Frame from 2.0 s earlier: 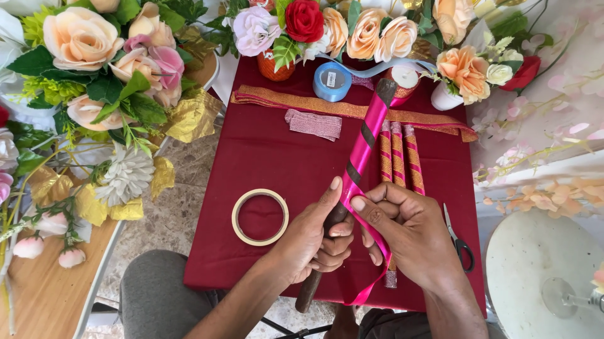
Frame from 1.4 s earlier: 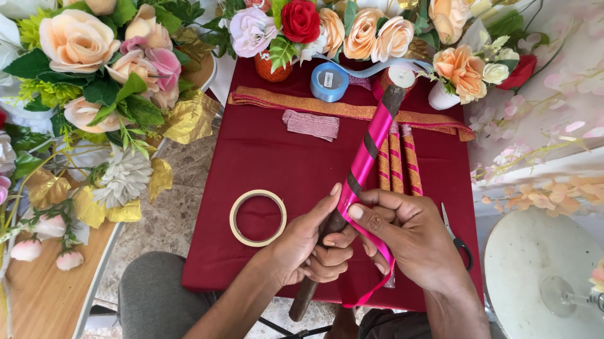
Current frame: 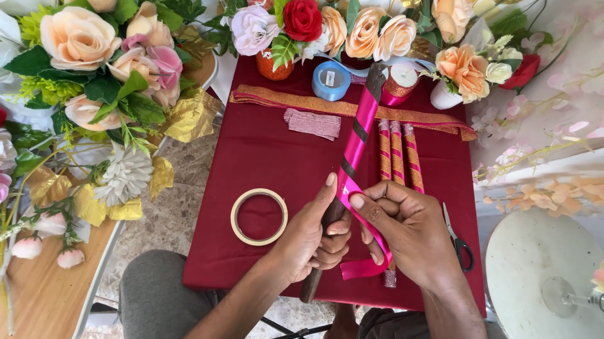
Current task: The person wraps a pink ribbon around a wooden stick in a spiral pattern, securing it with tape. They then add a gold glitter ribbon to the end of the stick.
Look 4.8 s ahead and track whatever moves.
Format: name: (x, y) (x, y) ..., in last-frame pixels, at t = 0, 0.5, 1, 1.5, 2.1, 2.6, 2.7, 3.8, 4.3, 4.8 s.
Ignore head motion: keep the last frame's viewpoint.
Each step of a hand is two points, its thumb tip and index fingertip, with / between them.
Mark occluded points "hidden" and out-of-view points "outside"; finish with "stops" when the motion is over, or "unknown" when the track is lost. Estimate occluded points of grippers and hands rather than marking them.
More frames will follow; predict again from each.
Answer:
dark wooden stick: (343, 183) (345, 182) (348, 188) (351, 192) (360, 180) (347, 172) (346, 173) (353, 176) (354, 181) (366, 172)
pink satin ribbon: (347, 184) (347, 184) (349, 191) (352, 192) (361, 181) (349, 176) (348, 175) (352, 181) (353, 185) (368, 169)
left hand: (331, 174)/(328, 231) (331, 176)/(327, 232) (333, 183)/(325, 238) (340, 185)/(337, 248) (345, 184)/(335, 234) (333, 175)/(327, 227) (332, 175)/(328, 228) (334, 178)/(330, 235) (335, 185)/(325, 241) (350, 188)/(340, 237)
right hand: (355, 200)/(353, 213) (355, 203)/(356, 220) (353, 208)/(357, 225) (354, 211)/(346, 211) (359, 199)/(353, 193) (355, 200)/(354, 213) (356, 202)/(352, 214) (354, 204)/(360, 225) (352, 212)/(343, 198) (361, 199)/(355, 197)

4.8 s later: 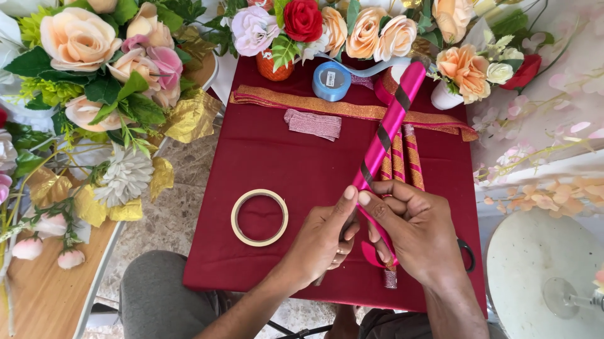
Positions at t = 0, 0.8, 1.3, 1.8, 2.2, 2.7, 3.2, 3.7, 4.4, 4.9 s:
dark wooden stick: (367, 172) (354, 165) (360, 168) (368, 166) (369, 163) (353, 152) (357, 156) (359, 160) (377, 152) (356, 143)
pink satin ribbon: (369, 169) (356, 156) (363, 161) (371, 159) (371, 156) (355, 147) (359, 150) (361, 155) (377, 152) (356, 143)
left hand: (351, 188)/(342, 237) (336, 175)/(332, 228) (336, 184)/(327, 238) (345, 183)/(347, 240) (347, 183)/(335, 234) (335, 171)/(326, 225) (335, 175)/(329, 230) (335, 180)/(326, 234) (349, 184)/(350, 235) (332, 173)/(327, 224)
right hand: (362, 199)/(357, 197) (356, 199)/(354, 212) (355, 206)/(356, 204) (360, 197)/(353, 197) (359, 196)/(353, 195) (357, 196)/(357, 211) (355, 197)/(359, 213) (353, 201)/(358, 217) (364, 194)/(354, 191) (356, 196)/(354, 204)

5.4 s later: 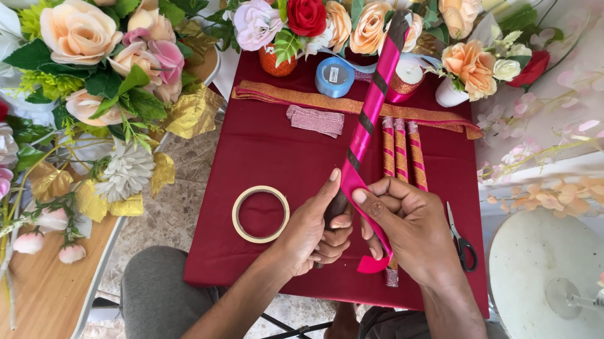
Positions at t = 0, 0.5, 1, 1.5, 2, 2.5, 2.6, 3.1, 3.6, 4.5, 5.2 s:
dark wooden stick: (360, 140) (358, 141) (361, 141) (368, 146) (377, 142) (359, 130) (360, 130) (367, 135) (373, 136) (358, 121) (366, 122)
pink satin ribbon: (360, 141) (358, 142) (361, 143) (365, 153) (374, 149) (355, 140) (356, 141) (362, 146) (365, 154) (352, 140) (360, 142)
left hand: (335, 169)/(330, 224) (337, 168)/(328, 222) (336, 169)/(328, 225) (338, 179)/(327, 237) (350, 179)/(343, 232) (333, 168)/(326, 222) (334, 168)/(327, 223) (336, 172)/(330, 230) (338, 182)/(327, 240) (328, 170)/(327, 221) (332, 170)/(332, 229)
right hand: (357, 195)/(356, 208) (356, 195)/(354, 208) (355, 195)/(353, 210) (354, 204)/(348, 190) (360, 194)/(355, 194) (355, 196)/(354, 206) (356, 194)/(354, 206) (356, 198)/(355, 211) (356, 207)/(347, 204) (354, 195)/(354, 206) (354, 195)/(355, 209)

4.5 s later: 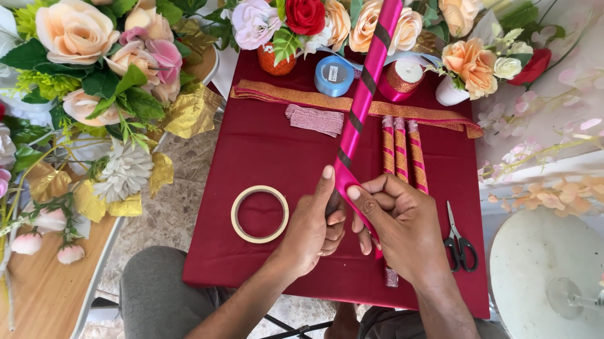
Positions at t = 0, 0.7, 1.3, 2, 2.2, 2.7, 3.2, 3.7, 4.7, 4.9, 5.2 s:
dark wooden stick: (357, 120) (365, 120) (376, 124) (379, 122) (377, 121) (354, 113) (363, 115) (372, 117) (365, 109) stops
pink satin ribbon: (350, 138) (358, 141) (377, 122) (381, 118) (378, 117) (356, 106) (365, 109) (373, 115) (365, 108) stops
left hand: (327, 169)/(326, 220) (331, 170)/(330, 228) (336, 181)/(324, 237) (344, 180)/(359, 236) (341, 182)/(357, 237) (326, 169)/(332, 224) (327, 166)/(339, 232) (332, 172)/(341, 243) (332, 171)/(338, 231) (333, 169)/(341, 230) (331, 167)/(330, 227)
right hand: (352, 194)/(353, 206) (352, 194)/(354, 208) (352, 207)/(343, 206) (356, 193)/(353, 195) (353, 194)/(349, 192) (349, 195)/(347, 207) (349, 197)/(349, 209) (349, 204)/(343, 206) (351, 195)/(351, 207) stops

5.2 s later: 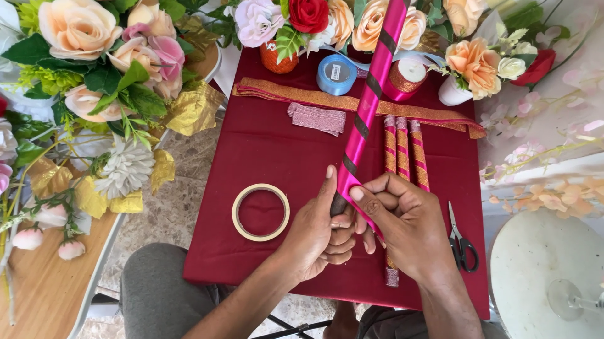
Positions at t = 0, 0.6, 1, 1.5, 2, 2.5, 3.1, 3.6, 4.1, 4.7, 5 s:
dark wooden stick: (367, 109) (376, 113) (381, 118) (319, 153) (289, 143) (257, 139) (278, 154) (271, 170) stops
pink satin ribbon: (367, 108) (376, 113) (380, 120) (319, 153) (289, 143) (262, 141) (282, 156) (275, 171) stops
left hand: (334, 167)/(332, 226) (336, 171)/(347, 239) (347, 183)/(339, 244) (340, 215)/(343, 214) (330, 192)/(330, 185) (326, 178)/(321, 171) (337, 183)/(342, 174) (321, 165)/(315, 200) (321, 166)/(316, 195) (327, 164)/(338, 172) (328, 166)/(332, 173)
right hand: (354, 194)/(354, 205) (356, 199)/(354, 201) (363, 212)/(351, 213) (337, 226)/(337, 240) (385, 181)/(354, 198) (363, 191)/(336, 192) (360, 185)/(360, 175) (357, 183)/(355, 177) (360, 183)/(357, 183) (359, 183)/(361, 188) (355, 184)/(359, 184)

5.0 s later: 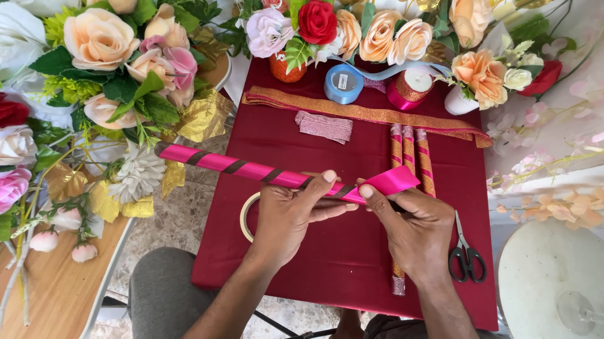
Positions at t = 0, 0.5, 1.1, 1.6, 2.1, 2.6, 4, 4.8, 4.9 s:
dark wooden stick: (281, 177) (279, 179) (279, 181) (278, 181) (276, 183) (271, 185) (269, 191) (277, 186) (274, 185)
pink satin ribbon: (287, 179) (285, 180) (287, 183) (285, 182) (281, 184) (277, 186) (272, 191) (277, 186) (274, 185)
left hand: (336, 174)/(339, 181) (334, 176)/(337, 180) (338, 181)/(344, 181) (350, 182)/(352, 183) (343, 175)/(355, 180) (341, 184)/(349, 181) (348, 184)/(349, 180) (351, 184)/(354, 190) (351, 183)/(353, 189)

